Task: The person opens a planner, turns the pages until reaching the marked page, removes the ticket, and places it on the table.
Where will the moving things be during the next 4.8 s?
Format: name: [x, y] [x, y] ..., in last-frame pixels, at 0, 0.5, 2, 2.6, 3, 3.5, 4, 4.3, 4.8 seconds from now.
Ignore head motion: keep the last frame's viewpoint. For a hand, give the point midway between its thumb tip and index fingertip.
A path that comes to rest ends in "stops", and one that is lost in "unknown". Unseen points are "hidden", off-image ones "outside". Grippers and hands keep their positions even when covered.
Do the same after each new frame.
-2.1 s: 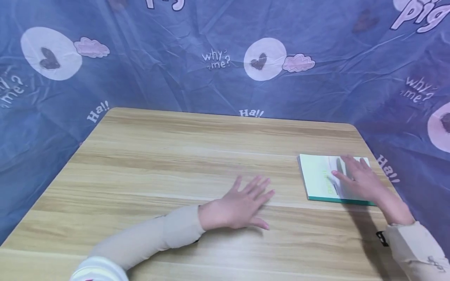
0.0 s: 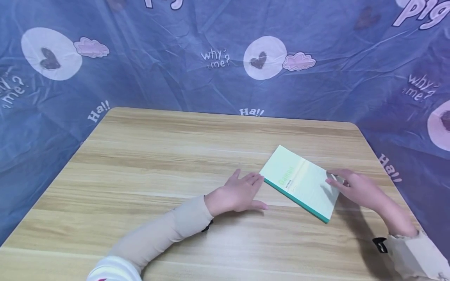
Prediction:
green notebook planner: [301, 182] [277, 178] [249, 177] [248, 177] [249, 177] [246, 173] [240, 176] [227, 174] [222, 175]
left hand: [271, 193] [249, 173] [234, 158] [230, 213] unknown
right hand: [334, 177] [312, 186] [282, 172] [275, 152] [275, 152] [270, 141] [240, 150] [225, 166] [222, 174]

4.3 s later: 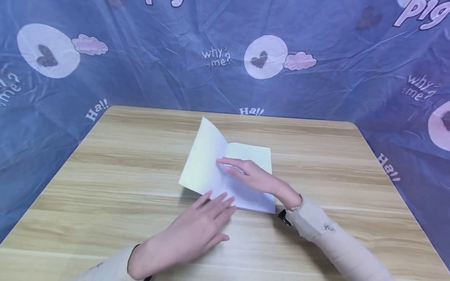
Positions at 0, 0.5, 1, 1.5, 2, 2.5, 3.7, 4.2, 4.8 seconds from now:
left hand: [235, 225] [219, 215] [218, 216] unknown
right hand: [226, 165] [223, 174] [229, 165] [244, 143] [244, 143] [253, 144] [258, 146] [226, 155] [216, 177]

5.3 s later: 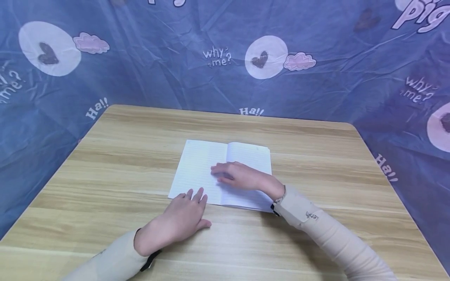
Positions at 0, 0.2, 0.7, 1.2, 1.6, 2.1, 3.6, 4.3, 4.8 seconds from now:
right hand: [219, 176] [224, 169] [242, 148] [245, 144] [246, 144] [254, 144] [259, 155] [222, 169] [221, 184]

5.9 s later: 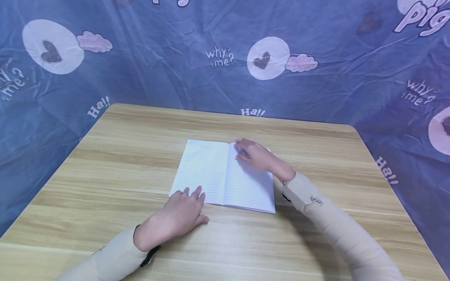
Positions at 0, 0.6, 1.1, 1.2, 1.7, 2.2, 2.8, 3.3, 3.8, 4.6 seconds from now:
right hand: [240, 152] [246, 145] [257, 144] [261, 145] [271, 146] [266, 160] [266, 167] [255, 152] [230, 149] [215, 182]

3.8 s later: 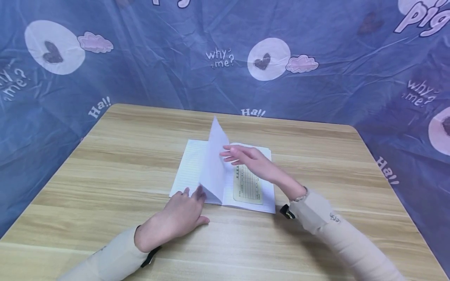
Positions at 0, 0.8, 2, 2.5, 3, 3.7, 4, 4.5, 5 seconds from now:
beige paper ticket: [247, 182] [247, 182] [247, 182] [246, 180] [249, 180] [273, 178] [289, 179] [297, 181] [296, 183]
left hand: [210, 210] [215, 221] [209, 209] [209, 209] unknown
right hand: [230, 150] [215, 182] [243, 156] [262, 155] [263, 157] [289, 154] [304, 156] [311, 159] [308, 159]

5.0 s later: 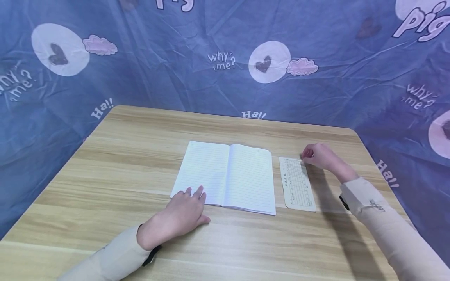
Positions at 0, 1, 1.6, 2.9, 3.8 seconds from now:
green notebook planner: [227, 176] [227, 175] [227, 175] [244, 176] [251, 175]
left hand: [210, 210] [190, 171] [188, 167] [246, 155] [236, 202]
right hand: [308, 160] [265, 200] [265, 201] [245, 136] [274, 156]

